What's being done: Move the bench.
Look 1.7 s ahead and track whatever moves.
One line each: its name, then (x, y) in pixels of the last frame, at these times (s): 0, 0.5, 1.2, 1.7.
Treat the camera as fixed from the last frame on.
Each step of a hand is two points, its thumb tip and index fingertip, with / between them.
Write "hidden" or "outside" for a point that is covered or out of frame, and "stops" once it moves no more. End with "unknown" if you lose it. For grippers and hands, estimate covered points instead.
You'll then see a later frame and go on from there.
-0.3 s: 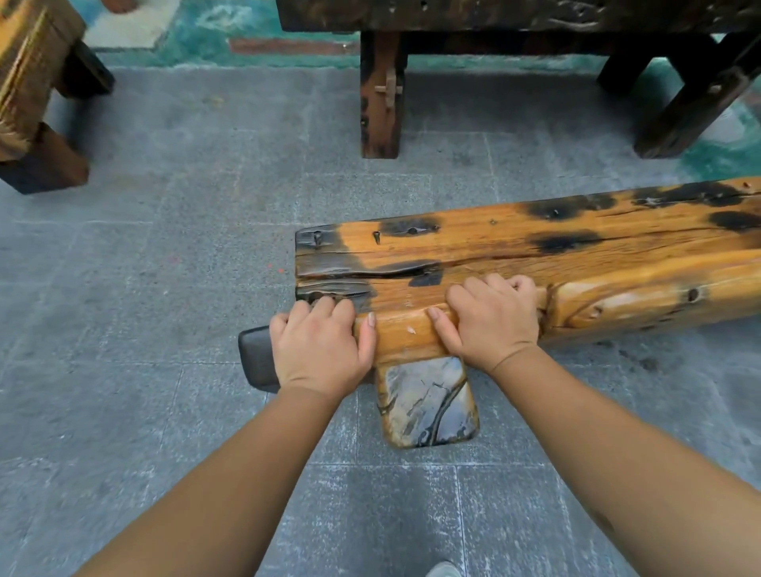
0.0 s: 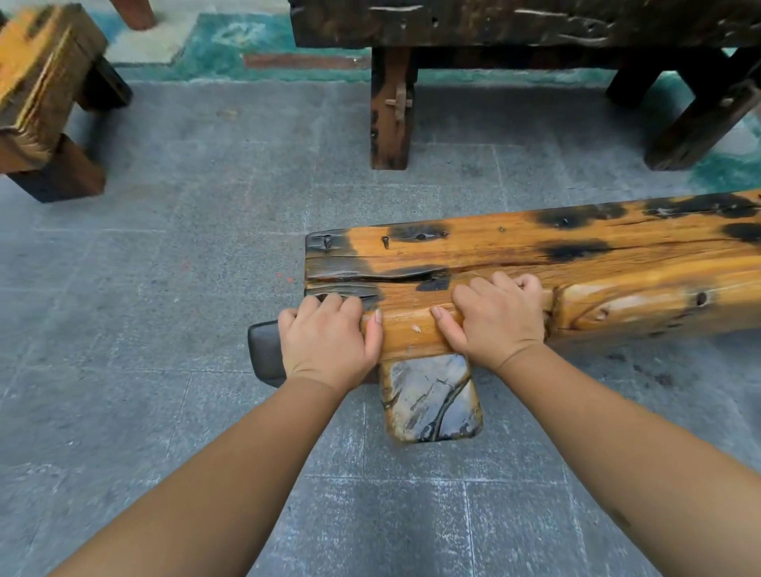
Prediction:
long orange wooden bench with backrest: (575, 278) (537, 213) (484, 120) (486, 96)
left hand: (372, 312)/(348, 329) (351, 236)/(330, 253) (330, 133)/(314, 145) (327, 120)/(319, 93)
right hand: (439, 301)/(467, 312) (409, 234)/(435, 248) (379, 133)/(398, 147) (376, 123)/(393, 106)

